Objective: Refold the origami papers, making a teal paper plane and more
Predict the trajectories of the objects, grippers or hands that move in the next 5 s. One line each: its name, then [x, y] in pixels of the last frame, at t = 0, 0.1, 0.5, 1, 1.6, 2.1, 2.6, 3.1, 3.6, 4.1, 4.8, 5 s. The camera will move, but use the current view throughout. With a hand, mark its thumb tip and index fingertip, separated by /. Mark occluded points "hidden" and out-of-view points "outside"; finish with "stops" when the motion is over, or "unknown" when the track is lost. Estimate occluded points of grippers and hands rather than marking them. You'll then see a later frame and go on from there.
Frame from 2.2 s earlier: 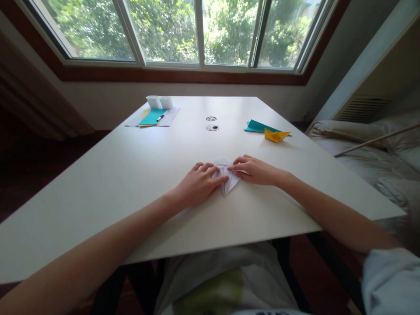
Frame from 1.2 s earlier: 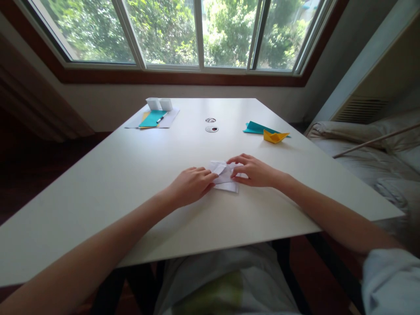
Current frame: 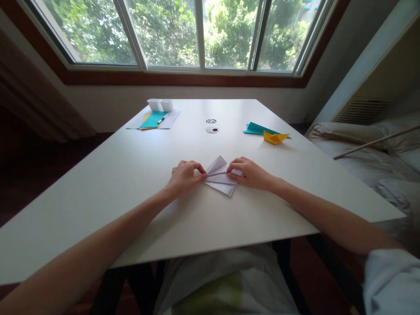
left hand: [207, 174]/[204, 176] [207, 174]/[205, 175] [211, 176]/[210, 176] [211, 179]/[211, 180] [212, 179]/[212, 178] [210, 177]/[210, 176] [207, 172]/[207, 174] [198, 169]/[203, 168] [195, 180]/[210, 181] [209, 193]/[217, 196] [213, 185]/[223, 181] [212, 184]/[223, 181]
right hand: [229, 175]/[227, 176] [230, 170]/[230, 171] [230, 171]/[226, 164] [230, 169]/[230, 163] [230, 173]/[231, 166] [229, 167]/[229, 160] [228, 170]/[226, 165] [238, 169]/[234, 168] [236, 189]/[226, 179] [231, 182]/[223, 176] [244, 174]/[231, 170] [241, 174]/[228, 172]

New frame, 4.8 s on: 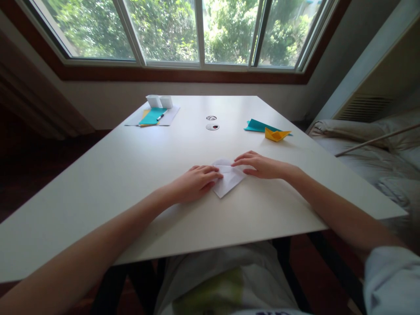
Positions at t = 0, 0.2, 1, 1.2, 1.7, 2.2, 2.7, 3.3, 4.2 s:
white folded origami paper: [226, 177] [226, 177] [224, 177] [224, 177] [224, 179] [224, 180] [221, 177] [217, 179] [229, 177]
left hand: [214, 183]/[224, 178] [213, 182]/[224, 178] [217, 186]/[224, 181] [218, 187]/[227, 180] [218, 186]/[226, 183] [218, 187]/[224, 183] [216, 184]/[220, 173] [211, 178]/[215, 177] [220, 190]/[226, 187]
right hand: [246, 172]/[232, 167] [243, 172]/[230, 170] [231, 170]/[232, 168] [231, 170]/[231, 165] [230, 184]/[227, 174] [229, 197]/[224, 180] [231, 176]/[225, 170] [226, 189]/[225, 189] [234, 174]/[229, 161]

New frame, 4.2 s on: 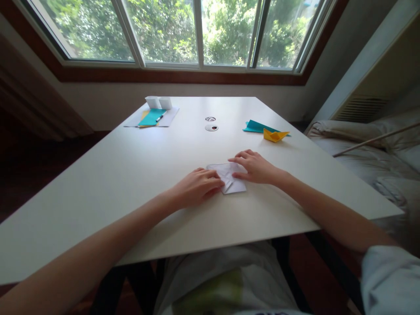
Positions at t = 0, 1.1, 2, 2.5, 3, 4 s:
white folded origami paper: [228, 178] [230, 181] [232, 189] [236, 190] stops
left hand: [219, 190]/[225, 188] [220, 199]/[229, 186] [224, 207]/[237, 193] [227, 211]/[239, 195] stops
right hand: [233, 175]/[228, 162] [235, 178]/[232, 176] [236, 184]/[235, 176] [226, 169]/[231, 168] [227, 164]/[230, 167] [228, 171]/[232, 168]

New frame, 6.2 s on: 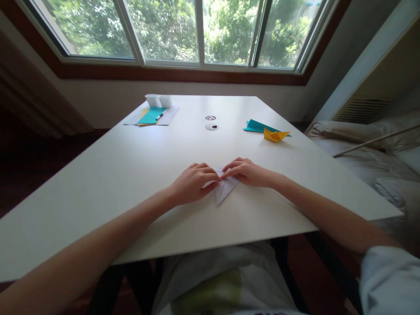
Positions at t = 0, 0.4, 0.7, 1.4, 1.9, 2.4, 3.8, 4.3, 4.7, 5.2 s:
white folded origami paper: [224, 185] [226, 183] [225, 183] [225, 186] [226, 188] [226, 190] [225, 187] [219, 193] [216, 184] [218, 180]
left hand: [219, 185]/[222, 184] [217, 183]/[218, 184] [215, 175]/[216, 172] [216, 174]/[214, 175] [217, 185]/[224, 183] [210, 186]/[225, 184] [209, 187]/[225, 184] [216, 176]/[214, 179] [217, 167]/[215, 169] [217, 164]/[214, 165]
right hand: [233, 175]/[221, 179] [228, 177]/[225, 168] [227, 177]/[231, 168] [229, 176]/[227, 173] [230, 180]/[227, 181] [233, 180]/[226, 182] [229, 176]/[230, 175] [224, 180]/[221, 178] [223, 172]/[221, 168] [224, 164]/[222, 167]

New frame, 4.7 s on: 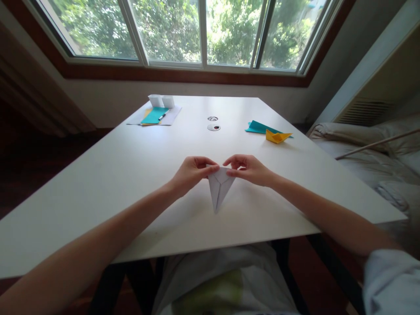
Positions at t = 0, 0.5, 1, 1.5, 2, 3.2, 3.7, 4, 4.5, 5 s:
white folded origami paper: [220, 185] [222, 181] [222, 185] [225, 184] [225, 179] [228, 177] [223, 170] [223, 172] [224, 172] [222, 175]
left hand: [221, 167]/[219, 169] [221, 164]/[218, 166] [222, 168]/[217, 172] [222, 166]/[220, 173] [219, 163]/[217, 168] [219, 168]/[215, 156] [211, 166]/[215, 162] [210, 171]/[214, 167] [214, 169]/[212, 176] [210, 186]/[214, 175]
right hand: [227, 172]/[224, 169] [228, 165]/[226, 167] [227, 168]/[227, 169] [227, 167]/[227, 170] [233, 162]/[229, 164] [231, 162]/[229, 163] [229, 175]/[225, 154] [235, 171]/[228, 166] [235, 173]/[231, 165] [235, 185]/[234, 177]

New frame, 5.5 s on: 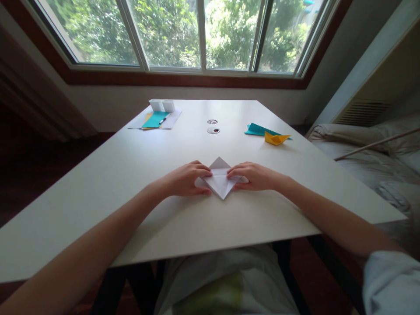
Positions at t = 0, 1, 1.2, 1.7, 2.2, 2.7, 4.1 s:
left hand: [210, 194]/[216, 178] [208, 174]/[211, 174] [208, 174]/[212, 172] [207, 173]/[213, 170] [210, 168]/[210, 173] [209, 168]/[209, 172] [208, 167]/[206, 171]
right hand: [234, 189]/[226, 180] [230, 174]/[228, 167] [231, 173]/[226, 168] [233, 172]/[228, 170] [230, 167]/[230, 170] [232, 167]/[236, 172] [235, 170]/[232, 165]

